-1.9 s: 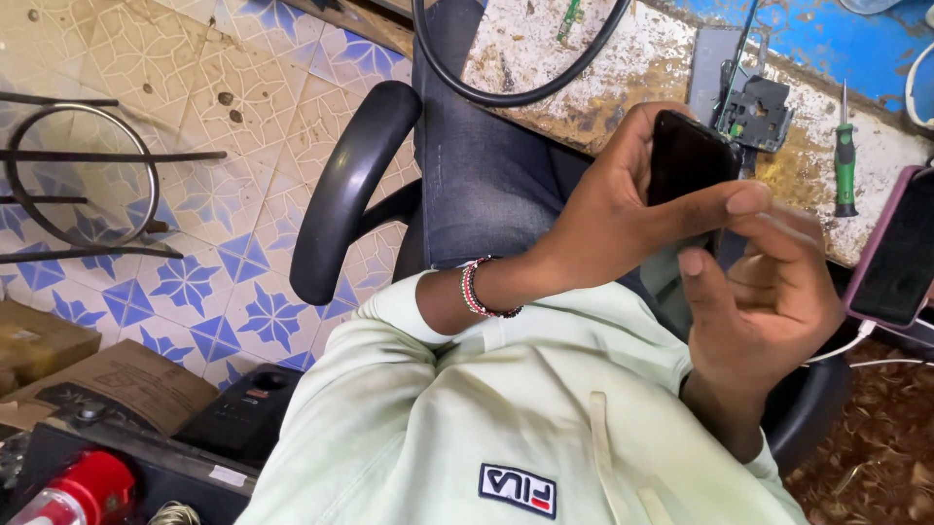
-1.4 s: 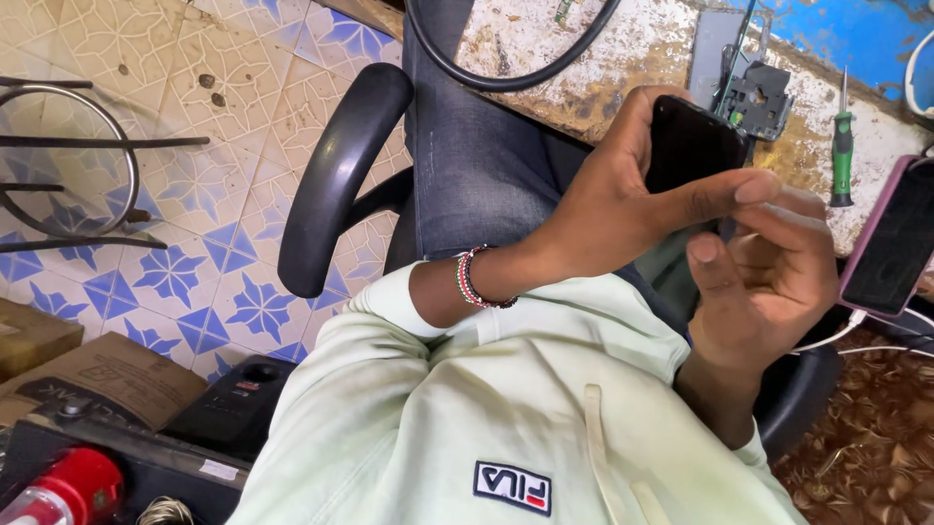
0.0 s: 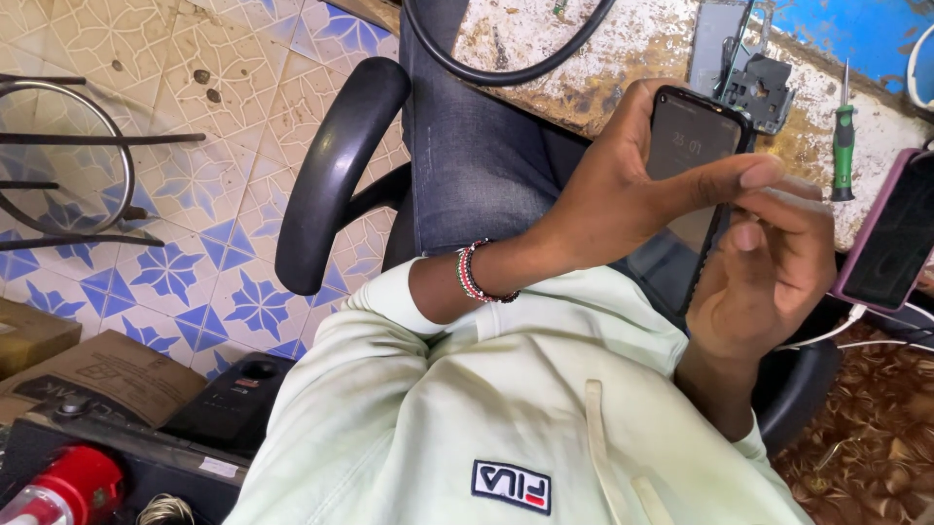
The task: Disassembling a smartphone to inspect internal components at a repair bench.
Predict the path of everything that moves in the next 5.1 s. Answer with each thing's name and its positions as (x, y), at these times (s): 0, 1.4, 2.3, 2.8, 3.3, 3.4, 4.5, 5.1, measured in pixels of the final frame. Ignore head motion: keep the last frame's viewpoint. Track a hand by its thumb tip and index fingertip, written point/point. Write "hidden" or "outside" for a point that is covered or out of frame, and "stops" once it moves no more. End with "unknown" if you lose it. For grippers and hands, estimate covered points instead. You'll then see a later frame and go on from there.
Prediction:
black smartphone with exposed back: (683, 201) (683, 207) (682, 207) (682, 208) (683, 207) (683, 199) (648, 267) (648, 265)
left hand: (746, 170)/(675, 138) (748, 181)/(682, 135) (748, 183)/(672, 142) (745, 184)/(684, 131) (748, 169)/(710, 122) (738, 156)/(714, 99) (612, 329)/(618, 262) (613, 312)/(611, 226)
right hand: (748, 233)/(748, 197) (710, 236)/(753, 202) (713, 235)/(750, 203) (712, 235)/(750, 200) (713, 245)/(743, 198) (707, 255)/(760, 178) (612, 328)/(734, 199) (612, 326)/(721, 202)

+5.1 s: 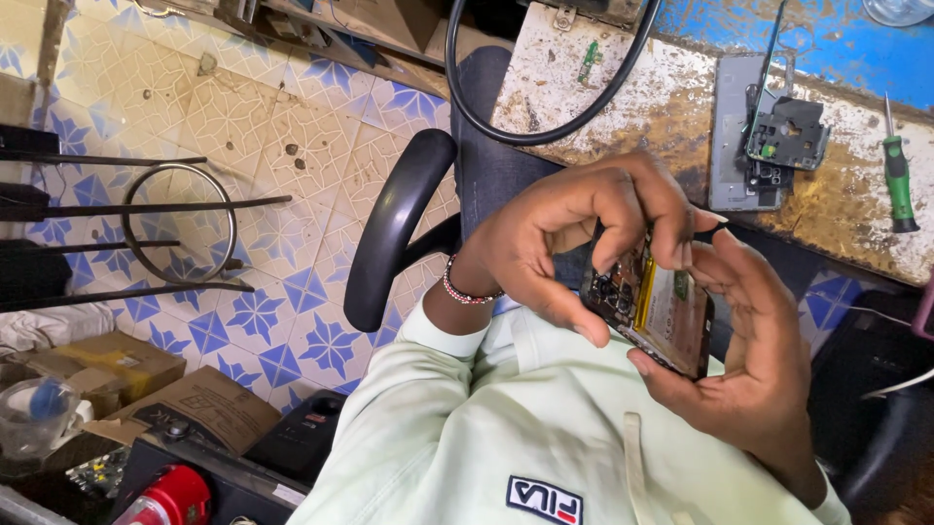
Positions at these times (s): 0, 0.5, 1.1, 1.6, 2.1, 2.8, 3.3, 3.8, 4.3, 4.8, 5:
black smartphone with exposed back: (654, 299) (649, 300) (651, 308) (689, 278) (686, 272) (680, 271) stops
left hand: (610, 338)/(602, 265) (599, 336)/(598, 271) (603, 337)/(602, 273) (725, 262)/(706, 220) (743, 224)/(708, 204) (737, 220)/(699, 205) stops
right hand: (636, 358)/(729, 240) (636, 357)/(725, 244) (636, 364)/(700, 304) (704, 288)/(730, 279) (723, 254)/(739, 249) (719, 252)/(734, 248) (669, 298)/(715, 247) (663, 300)/(713, 243) (676, 296)/(722, 239) stops

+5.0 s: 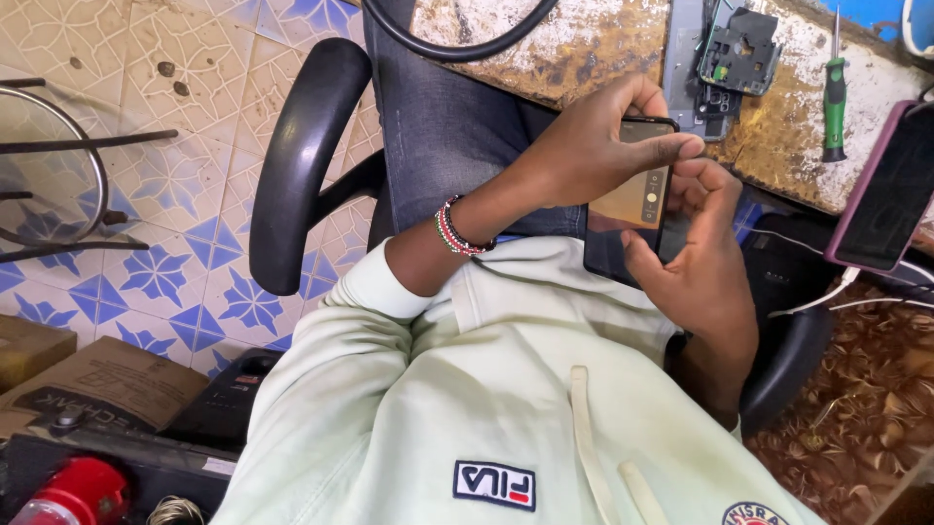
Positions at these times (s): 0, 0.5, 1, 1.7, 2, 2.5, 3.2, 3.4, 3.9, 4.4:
left hand: (693, 144)/(652, 128) (689, 140)/(648, 128) (691, 136)/(646, 122) (689, 137)/(649, 122) (689, 134)/(650, 125) (684, 127)/(656, 121) (681, 89)/(656, 123) (680, 86)/(652, 123) (682, 94)/(668, 118) (680, 85)/(668, 118)
right hand: (630, 237)/(674, 173) (649, 276)/(683, 203) (623, 285)/(668, 211) (629, 278)/(668, 209) (619, 289)/(662, 211) (630, 278)/(665, 208) (632, 280)/(668, 210) (634, 277)/(666, 210) (621, 267)/(666, 196) (635, 264)/(667, 198)

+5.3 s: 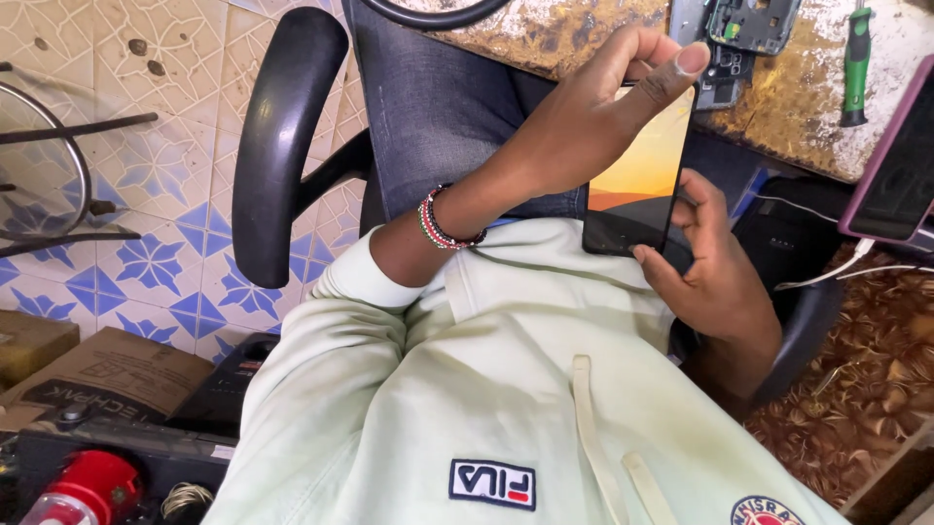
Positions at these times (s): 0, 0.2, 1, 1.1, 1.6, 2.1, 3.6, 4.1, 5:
black smartphone with exposed back: (638, 171) (638, 170) (638, 186) (640, 190) (634, 196) (640, 196) (644, 190) stops
left hand: (692, 60)/(678, 82) (693, 59)/(677, 83) (699, 120)/(688, 109) (689, 130)/(687, 112) (641, 138)/(648, 124) (646, 143)/(662, 125) (706, 114)/(682, 115) stops
right hand: (642, 252)/(675, 172) (643, 250)/(670, 173) (653, 228)/(674, 180) (658, 214)/(680, 184) (619, 219)/(659, 184) (625, 212)/(656, 186) (678, 176)/(694, 159) stops

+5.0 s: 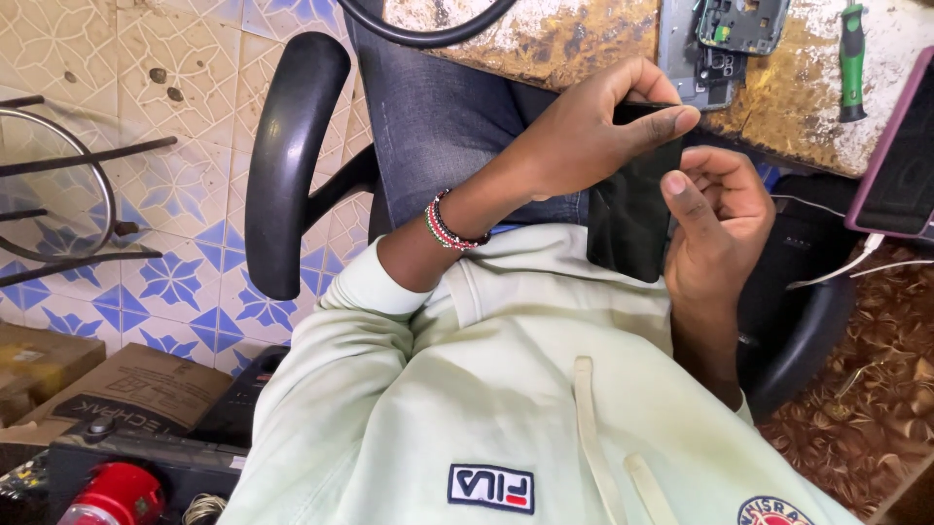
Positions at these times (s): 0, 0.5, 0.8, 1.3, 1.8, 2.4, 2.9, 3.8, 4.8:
black smartphone with exposed back: (635, 190) (630, 199) (634, 198) (631, 197) (631, 198) (630, 190) (647, 173) (662, 216) (649, 237)
left hand: (689, 117)/(669, 115) (671, 144)/(664, 121) (677, 143)/(660, 122) (677, 141)/(658, 125) (677, 140)/(659, 125) (678, 113)/(667, 113) (642, 50)/(688, 15) (620, 87)/(771, 198) (646, 177)/(685, 227)
right hand: (670, 176)/(687, 161) (684, 187)/(673, 179) (675, 190)/(666, 191) (666, 206)/(665, 204) (667, 204)/(668, 205) (684, 191)/(653, 168) (612, 232)/(639, 158) (816, 207)/(819, 188) (776, 191)/(752, 178)

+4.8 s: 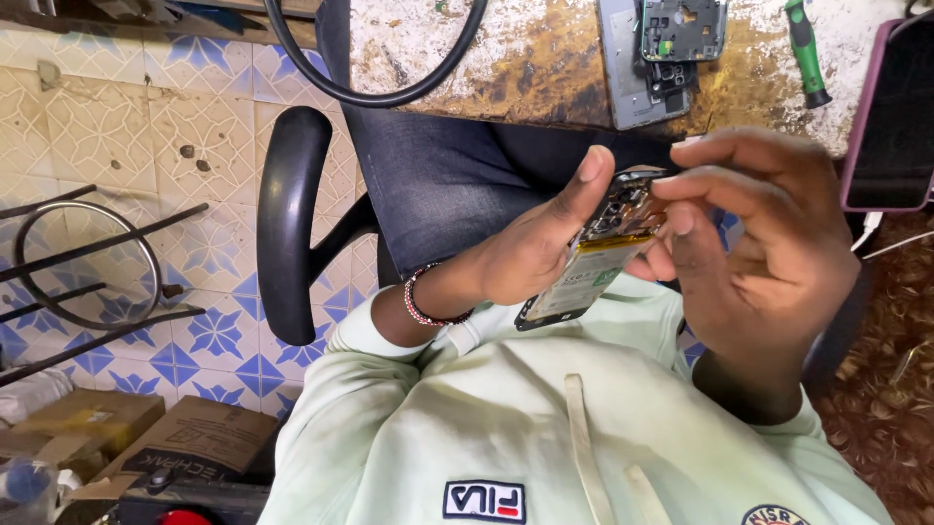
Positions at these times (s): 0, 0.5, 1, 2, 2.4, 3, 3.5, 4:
black smartphone with exposed back: (598, 248) (606, 260) (651, 305) (653, 317) (600, 283) (642, 312) (644, 349) (601, 276)
left hand: (595, 191)/(643, 232) (620, 185)/(670, 262) (592, 296)/(708, 265) (593, 287)/(709, 270) (601, 199)/(684, 275) (618, 336)/(700, 264) (602, 401)/(699, 307) (619, 200)/(697, 225)
right hand: (684, 196)/(670, 185) (682, 224)/(704, 205) (672, 339)/(703, 325) (681, 364)/(707, 353) (686, 273)/(720, 275) (689, 349)/(708, 351) (687, 415)/(697, 417) (676, 252)/(708, 239)

